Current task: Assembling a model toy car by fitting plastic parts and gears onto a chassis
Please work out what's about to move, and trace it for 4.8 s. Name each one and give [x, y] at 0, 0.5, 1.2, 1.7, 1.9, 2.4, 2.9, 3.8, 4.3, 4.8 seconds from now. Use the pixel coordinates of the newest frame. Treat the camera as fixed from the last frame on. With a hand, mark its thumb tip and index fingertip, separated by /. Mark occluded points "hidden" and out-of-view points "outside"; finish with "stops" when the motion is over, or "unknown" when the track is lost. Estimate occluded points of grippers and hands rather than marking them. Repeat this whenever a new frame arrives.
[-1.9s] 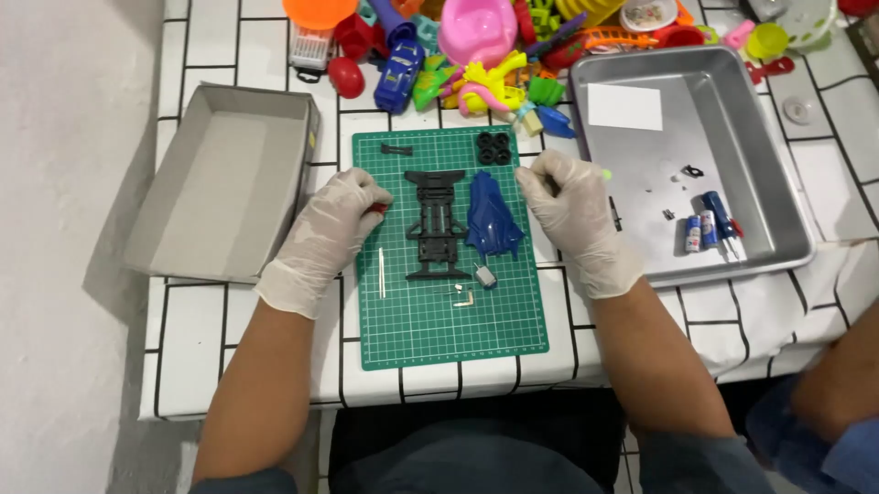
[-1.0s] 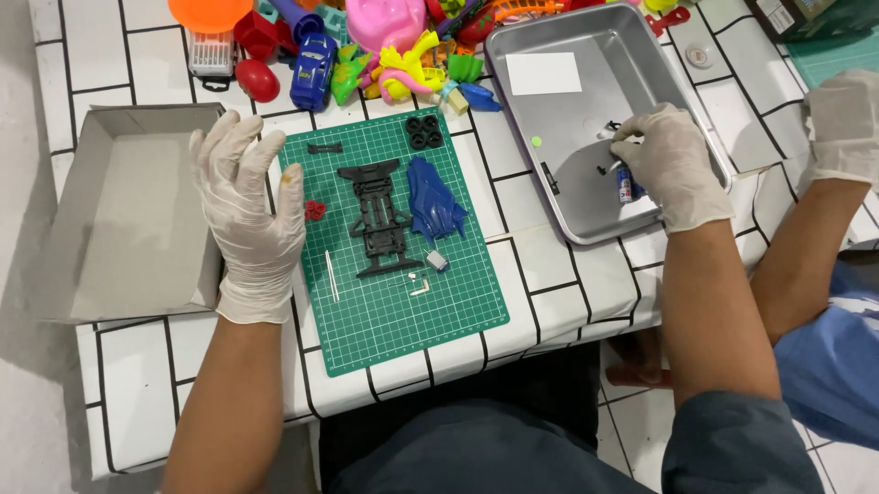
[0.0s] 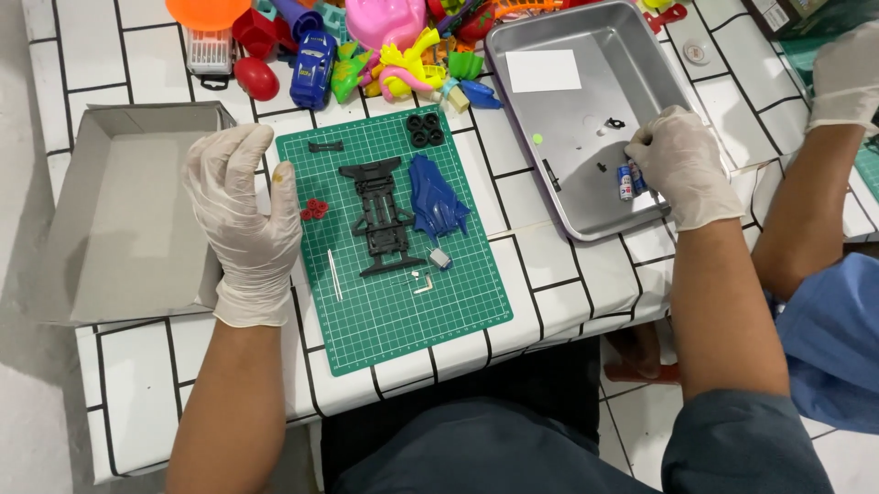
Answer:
left hand: [280, 161]/[266, 132] [281, 166]/[266, 132] [261, 163]/[246, 133] [265, 163]/[246, 134] [266, 165]/[248, 135] [280, 162]/[260, 125] [290, 152]/[266, 115] [274, 155]/[249, 119] [277, 153]/[252, 119] [278, 156]/[261, 117]
right hand: [630, 145]/[639, 153] [587, 151]/[595, 146] [584, 149]/[592, 162] [497, 201]/[494, 202] [412, 243]/[414, 244] [356, 184]/[368, 176] [343, 214]/[356, 210] [335, 255]/[347, 246] [342, 252]/[346, 254] [489, 200]/[477, 191]

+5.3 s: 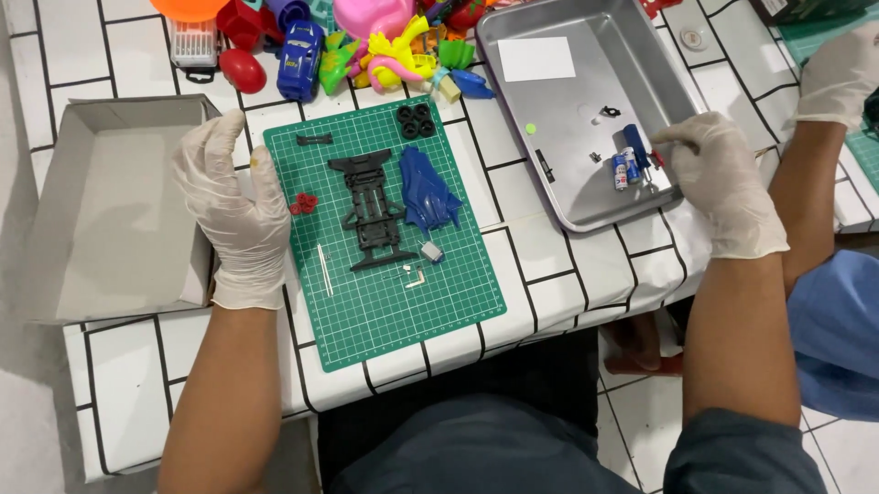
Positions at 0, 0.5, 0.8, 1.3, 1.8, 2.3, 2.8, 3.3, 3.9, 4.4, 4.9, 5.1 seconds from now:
small green gear: [530, 128] [530, 128] [530, 128] [530, 128] [530, 128] [530, 128] [535, 134] [549, 118] [456, 219] [384, 296] stops
small whitish gear: [595, 119] [595, 119] [595, 119] hidden hidden hidden hidden hidden hidden [394, 294] stops
left hand: [254, 147]/[239, 118] [260, 148]/[246, 121] [262, 147]/[248, 117] [265, 141]/[249, 111] [266, 141]/[253, 110] [267, 149]/[257, 116] [257, 147]/[242, 117] [259, 154]/[243, 120] [261, 159]/[249, 123] [264, 159]/[253, 125] [272, 149]/[264, 120] [284, 148]/[273, 116]
right hand: [683, 146]/[653, 144] [633, 165]/[635, 144] [622, 174]/[621, 146] [615, 129]/[607, 117] [598, 133]/[596, 132] [543, 137]/[540, 126] [537, 139]/[535, 138] [550, 126]/[546, 117] [388, 300]/[383, 296] [395, 293]/[381, 279] [575, 174]/[562, 159] [562, 176]/[558, 156]

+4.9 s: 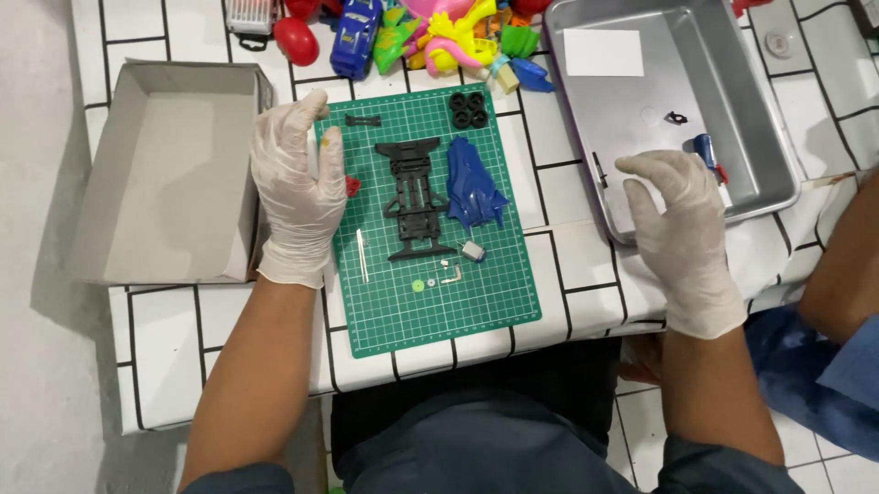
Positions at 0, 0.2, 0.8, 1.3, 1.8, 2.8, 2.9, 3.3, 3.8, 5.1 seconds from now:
long black plastic cover: [599, 170] [599, 170] [592, 168] [489, 143] [408, 123] stops
black looped plastic clip: [676, 118] [676, 118] [676, 118] [676, 118] [676, 118] [562, 129] [565, 116] [664, 155] [657, 149] hidden
left hand: [326, 129]/[321, 97] [337, 128]/[329, 93] [335, 125]/[329, 94] [381, 143]/[381, 121] [365, 132]/[363, 112] [365, 135]/[368, 116] [367, 134]/[365, 116] [363, 133]/[363, 110] [346, 128]/[344, 106] [338, 122]/[323, 88]
right hand: [634, 181]/[623, 164] [615, 180]/[614, 159] [591, 174]/[598, 155] [439, 146]/[435, 136] [443, 118]/[442, 105] [563, 144]/[560, 136] [563, 138]/[565, 117] [667, 167]/[665, 161] [665, 161]/[655, 152] [461, 110]/[433, 87]

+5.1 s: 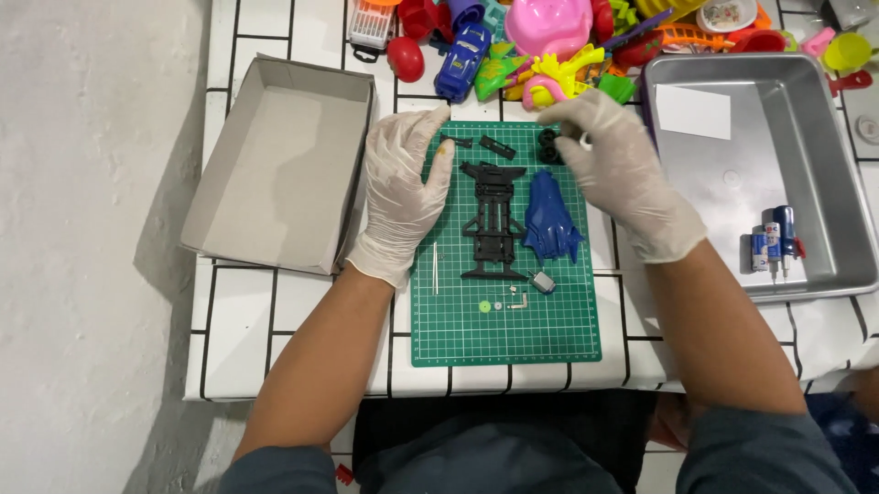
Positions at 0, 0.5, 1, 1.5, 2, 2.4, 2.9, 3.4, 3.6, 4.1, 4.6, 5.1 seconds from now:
blue and white battery: [758, 250] [750, 246] [744, 242] [740, 240] [708, 269] stops
blue-handled screwdriver: [786, 231] [786, 231] [786, 231] [786, 231] [816, 219] [780, 224] stops
left hand: [451, 140]/[447, 107] [449, 137]/[455, 110] [450, 139]/[459, 113] [448, 141]/[460, 113] [450, 141]/[462, 115] [446, 141]/[461, 115] [449, 142]/[461, 116] [449, 142]/[459, 121] [445, 143]/[459, 118] [455, 138]/[465, 114] [475, 141]/[468, 94] [473, 164]/[454, 98]
right hand: [558, 145]/[538, 120] [687, 221]/[676, 190] [730, 214]/[718, 204] [781, 242]/[773, 223] [833, 242]/[814, 205] [837, 228]/[836, 184] [820, 249]/[797, 253] [718, 262]/[700, 235] [778, 245]/[762, 219] [769, 244]/[758, 218] [797, 210]/[796, 205] [670, 191]/[673, 165]

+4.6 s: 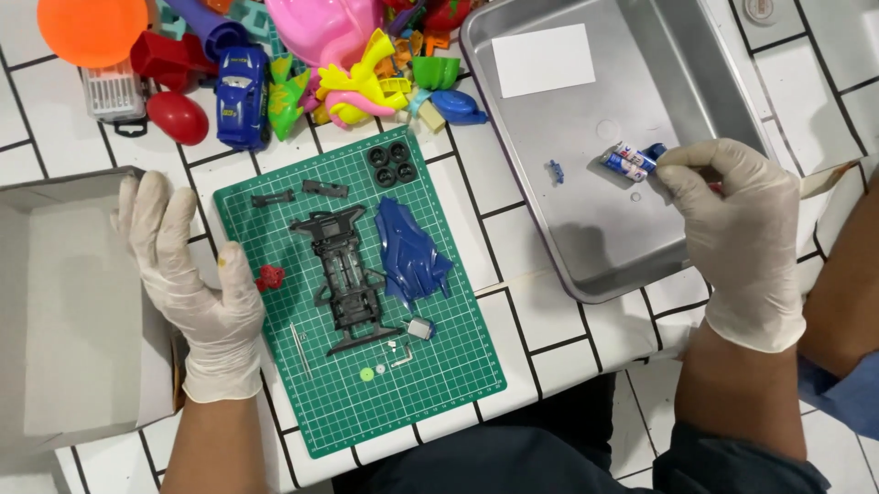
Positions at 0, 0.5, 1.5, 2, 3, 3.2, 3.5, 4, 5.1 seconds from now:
left hand: [227, 244]/[187, 195] [247, 262]/[193, 188] [299, 247]/[282, 219] [297, 242]/[281, 217] [278, 240]/[279, 236] [278, 241]/[277, 236] [280, 241]/[275, 225] [278, 241]/[269, 225] [269, 263]/[258, 245]
right hand: [663, 169]/[659, 165] [480, 226]/[469, 199] [360, 227]/[342, 199] [355, 238]/[342, 205] [353, 245]/[343, 206] [352, 246]/[342, 207] [353, 239]/[341, 204] [394, 356]/[385, 348] [398, 358]/[391, 366]

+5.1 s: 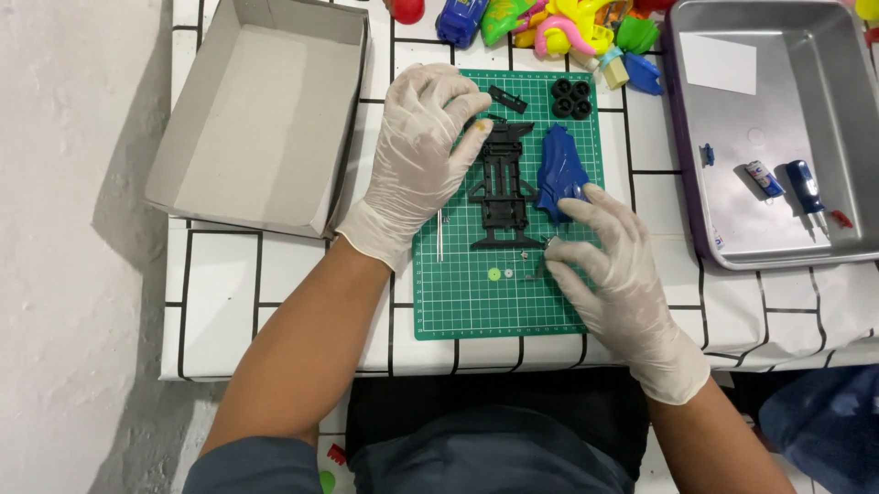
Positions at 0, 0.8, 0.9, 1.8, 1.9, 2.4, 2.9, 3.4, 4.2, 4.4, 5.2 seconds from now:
L-shaped metal contact: [536, 273] hidden hidden hidden hidden hidden hidden [546, 165] [533, 169] [543, 167] hidden
left hand: [491, 118]/[488, 99] [557, 170]/[559, 143] [556, 165]/[562, 144] [556, 172]/[565, 151] [554, 177]/[564, 152] [559, 177]/[567, 154] [559, 176]/[562, 156] [552, 167]/[555, 152] [536, 156]/[540, 147] [542, 162]/[545, 152] [494, 238]/[483, 185]
right hand: [550, 257]/[554, 254] [578, 136]/[568, 141] [559, 143]/[563, 142] [566, 145]/[573, 158] [563, 146]/[571, 158] [551, 144]/[560, 158] [546, 154]/[566, 146] [551, 153]/[563, 148] [541, 165]/[551, 158] [554, 155]/[557, 148] [511, 194]/[517, 202]

